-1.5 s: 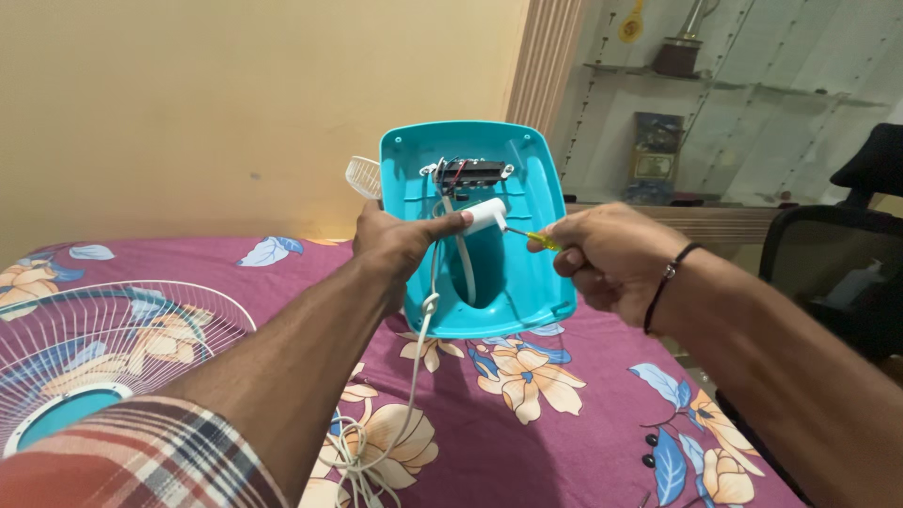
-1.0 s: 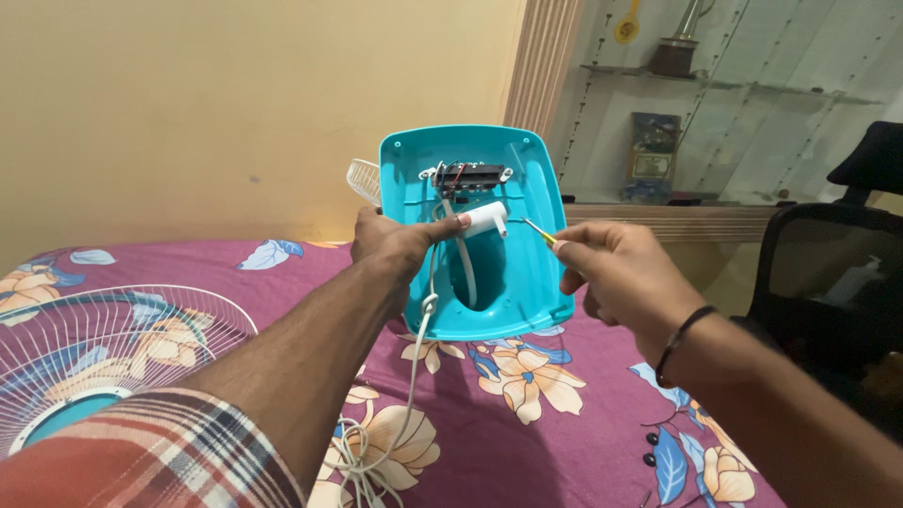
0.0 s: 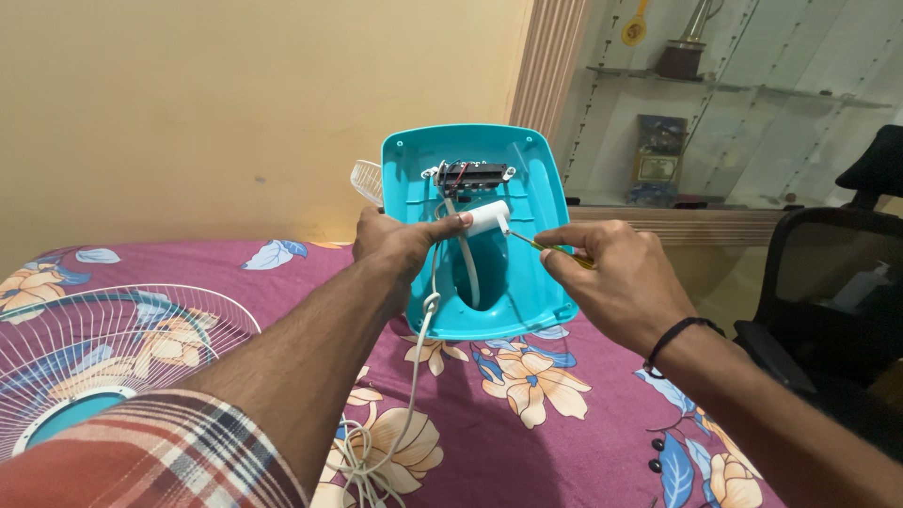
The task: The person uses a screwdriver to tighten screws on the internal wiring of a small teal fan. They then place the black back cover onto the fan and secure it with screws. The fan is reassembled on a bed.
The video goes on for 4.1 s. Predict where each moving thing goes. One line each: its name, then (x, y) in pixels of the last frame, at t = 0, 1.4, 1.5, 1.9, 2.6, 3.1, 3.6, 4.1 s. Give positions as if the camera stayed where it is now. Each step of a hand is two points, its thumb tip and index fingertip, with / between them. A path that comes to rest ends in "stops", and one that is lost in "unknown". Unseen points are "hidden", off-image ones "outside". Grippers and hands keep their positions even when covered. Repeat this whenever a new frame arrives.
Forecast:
yellow screwdriver: (553, 250) (550, 258) (547, 259) (562, 247) (549, 247) (549, 247) (548, 247) (535, 233)
left hand: (472, 226)/(403, 224) (475, 229)/(431, 228) (472, 231)/(423, 236) (470, 224)/(423, 230) (468, 223)/(419, 229) stops
right hand: (549, 254)/(548, 247) (566, 253)/(531, 259) (567, 255)/(535, 264) (555, 255)/(550, 235) (547, 254)/(542, 239) (546, 252)/(546, 242) (546, 250)/(543, 240) (535, 230)/(541, 234)

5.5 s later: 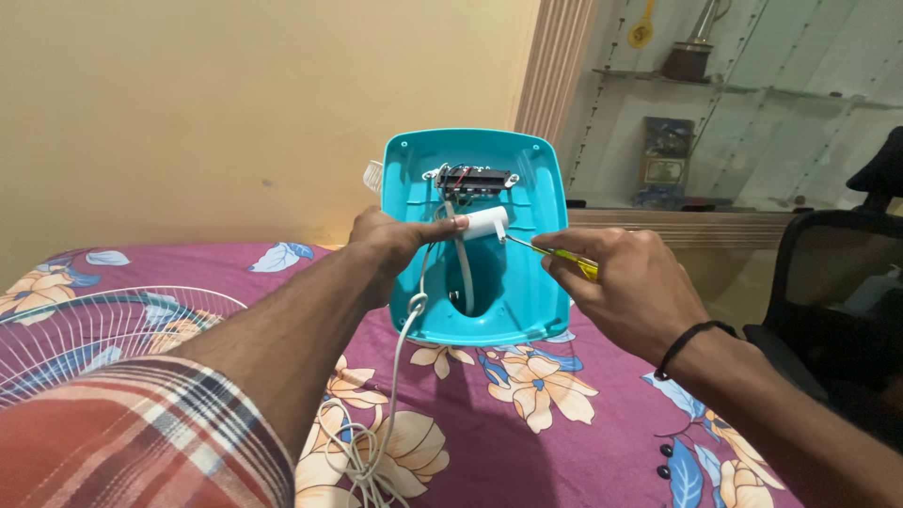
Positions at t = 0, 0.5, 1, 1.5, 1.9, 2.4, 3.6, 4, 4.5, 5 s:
teal table fan: (476, 237) (476, 239) (481, 246) (488, 255) (488, 257) (481, 247) (477, 242) (481, 247) (471, 245) (478, 242)
yellow screwdriver: (555, 254) (545, 252) (540, 252) (554, 285) (553, 285) (566, 258) (555, 255) (540, 241) (543, 265) (565, 274)
left hand: (464, 228)/(422, 228) (467, 230)/(424, 231) (473, 237)/(442, 241) (485, 246)/(428, 251) (486, 249)/(419, 252) (475, 231)/(401, 253) (469, 228)/(393, 252) (470, 233)/(406, 250) (466, 231)/(433, 234) (467, 227)/(396, 256)
right hand: (547, 264)/(539, 246) (534, 266)/(531, 252) (541, 246)/(537, 253) (573, 278)/(546, 287) (570, 276)/(544, 289) (567, 263)/(565, 245) (548, 260)/(542, 250) (540, 233)/(544, 230) (559, 253)/(531, 270) (581, 263)/(559, 281)

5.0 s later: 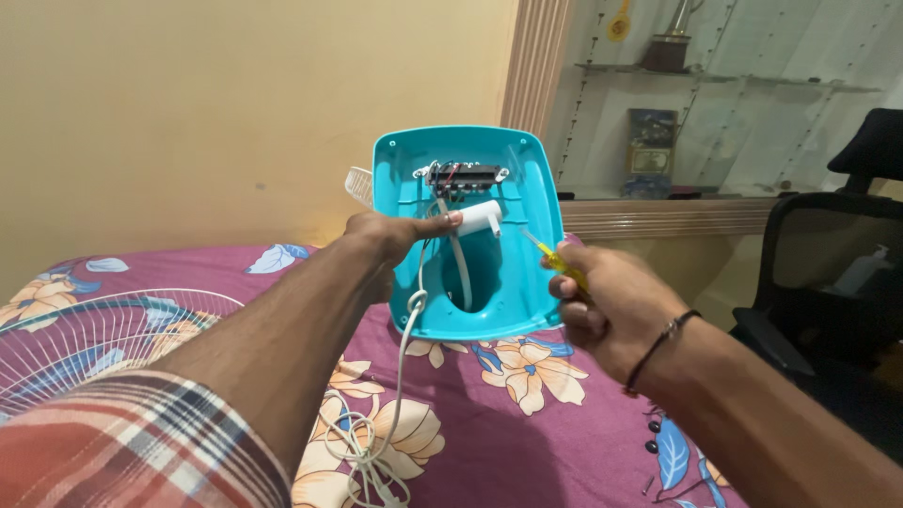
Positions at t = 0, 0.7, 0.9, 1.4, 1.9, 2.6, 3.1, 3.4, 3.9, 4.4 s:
yellow screwdriver: (555, 260) (545, 255) (539, 253) (540, 254) (542, 247) (533, 226) (516, 230) (504, 265) (562, 249) (544, 238)
left hand: (457, 219)/(391, 250) (455, 214)/(382, 246) (450, 209)/(391, 243) (451, 211)/(392, 243) (453, 213)/(387, 246) (453, 216)/(387, 254) (454, 217)/(399, 253) (460, 229)/(428, 251) (442, 214)/(375, 242) (444, 214)/(379, 241)
right hand: (570, 249)/(548, 267) (548, 268)/(536, 240) (542, 270)/(534, 241) (540, 270)/(532, 246) (540, 261)/(532, 241) (544, 235)/(529, 227) (522, 229)/(540, 244) (507, 260)/(488, 270) (557, 267)/(538, 254) (537, 242)/(541, 231)

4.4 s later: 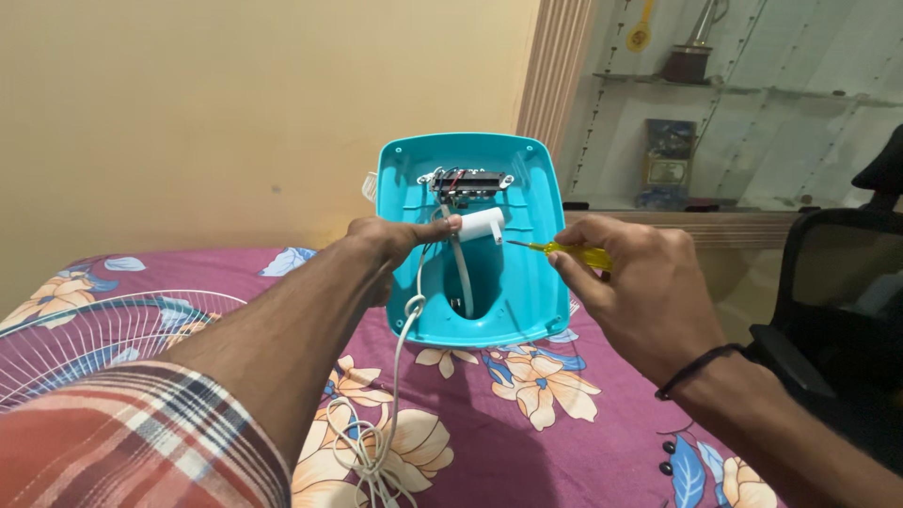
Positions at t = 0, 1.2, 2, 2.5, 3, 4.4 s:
yellow screwdriver: (557, 251) (551, 249) (538, 243) (555, 269) (563, 264) (539, 238)
left hand: (457, 224)/(391, 249) (457, 220)/(393, 250) (463, 234)/(418, 254) (463, 230)/(403, 255) (464, 229)/(394, 255) (465, 226)/(427, 250)
right hand: (551, 255)/(555, 244) (545, 253)/(548, 238) (542, 233)/(557, 236) (577, 253)/(566, 282) (565, 281)/(557, 252) (549, 227)/(553, 239)

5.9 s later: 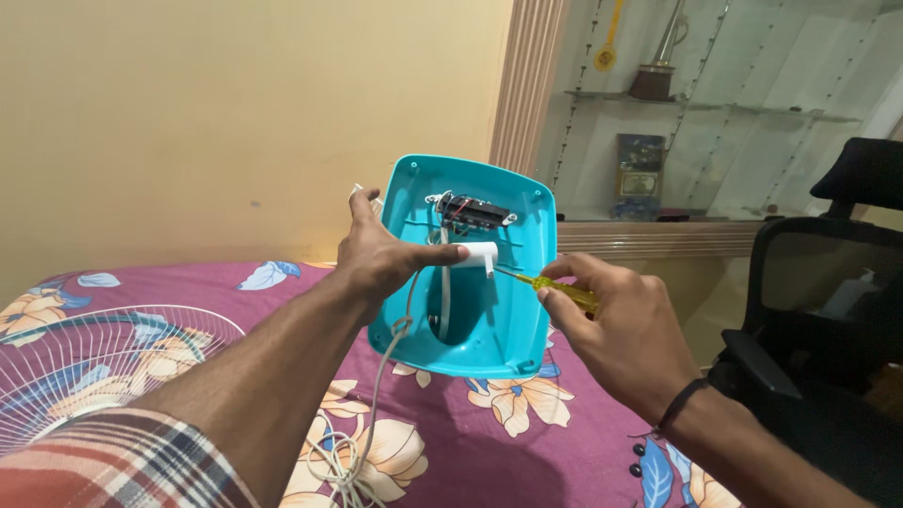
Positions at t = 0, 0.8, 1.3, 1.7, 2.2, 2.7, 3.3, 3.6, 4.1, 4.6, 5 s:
yellow screwdriver: (545, 285) (540, 281) (523, 261) (530, 256) (538, 279) (551, 270) (545, 278) (542, 277) (528, 260) (526, 266) (548, 279)
left hand: (462, 261)/(366, 194) (458, 253)/(371, 215) (461, 254)/(413, 234) (462, 259)/(423, 240) (461, 256)/(412, 241) (455, 251)/(418, 242) (456, 252)/(411, 243) (456, 252)/(406, 245) (456, 255)/(424, 248) (455, 253)/(421, 242) (447, 233)/(407, 238)
right hand: (546, 290)/(545, 276) (538, 292)/(535, 270) (524, 263)/(537, 273) (544, 245)/(556, 258) (550, 269)/(526, 289) (552, 281)/(550, 263) (548, 286)/(539, 260) (541, 281)/(535, 265) (534, 263)/(535, 260) (536, 260)/(535, 286) (562, 272)/(545, 293)

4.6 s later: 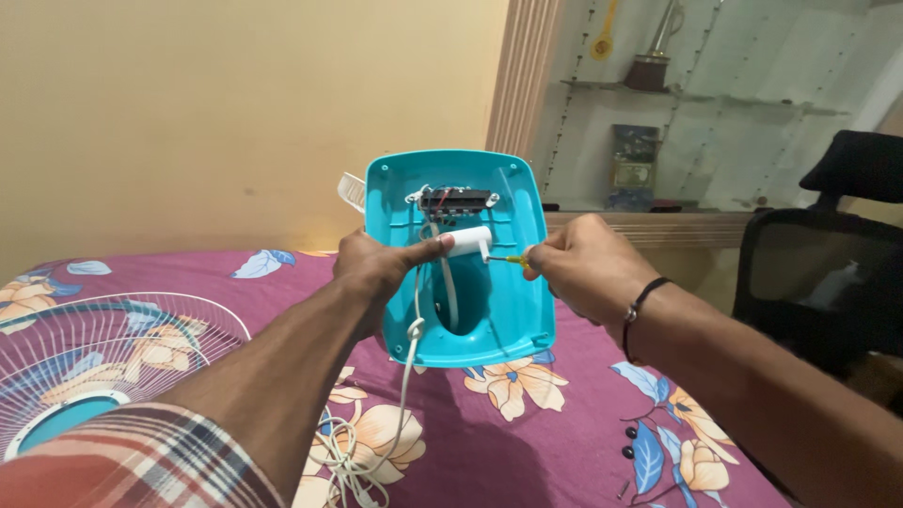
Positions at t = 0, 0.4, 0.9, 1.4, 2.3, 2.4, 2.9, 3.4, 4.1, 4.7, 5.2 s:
teal table fan: (460, 258) (464, 265) (467, 272) (467, 271) (468, 271) (470, 271) (473, 277) (477, 286) (478, 290) (477, 280) (477, 277)
yellow screwdriver: (523, 260) (545, 273) (484, 196) (465, 203) (468, 200) (468, 198) (459, 203) (459, 215) (482, 234) (499, 208) (477, 219)
left hand: (453, 247)/(418, 235) (444, 227)/(404, 231) (421, 211)/(412, 234) (423, 213)/(411, 237) (422, 213)/(410, 235) (422, 210)/(411, 227) (399, 175)/(398, 210) (388, 176)/(395, 213) (439, 211)/(433, 228) (429, 209)/(426, 218) (426, 212)/(425, 222)
right hand: (533, 255)/(532, 280) (558, 266)/(541, 287) (484, 204)/(478, 182) (473, 211)/(465, 193) (473, 205)/(466, 195) (478, 202)/(471, 191) (474, 199)/(477, 213) (469, 201)/(477, 220) (494, 226)/(492, 253) (503, 225)/(501, 198) (483, 227)/(474, 205)

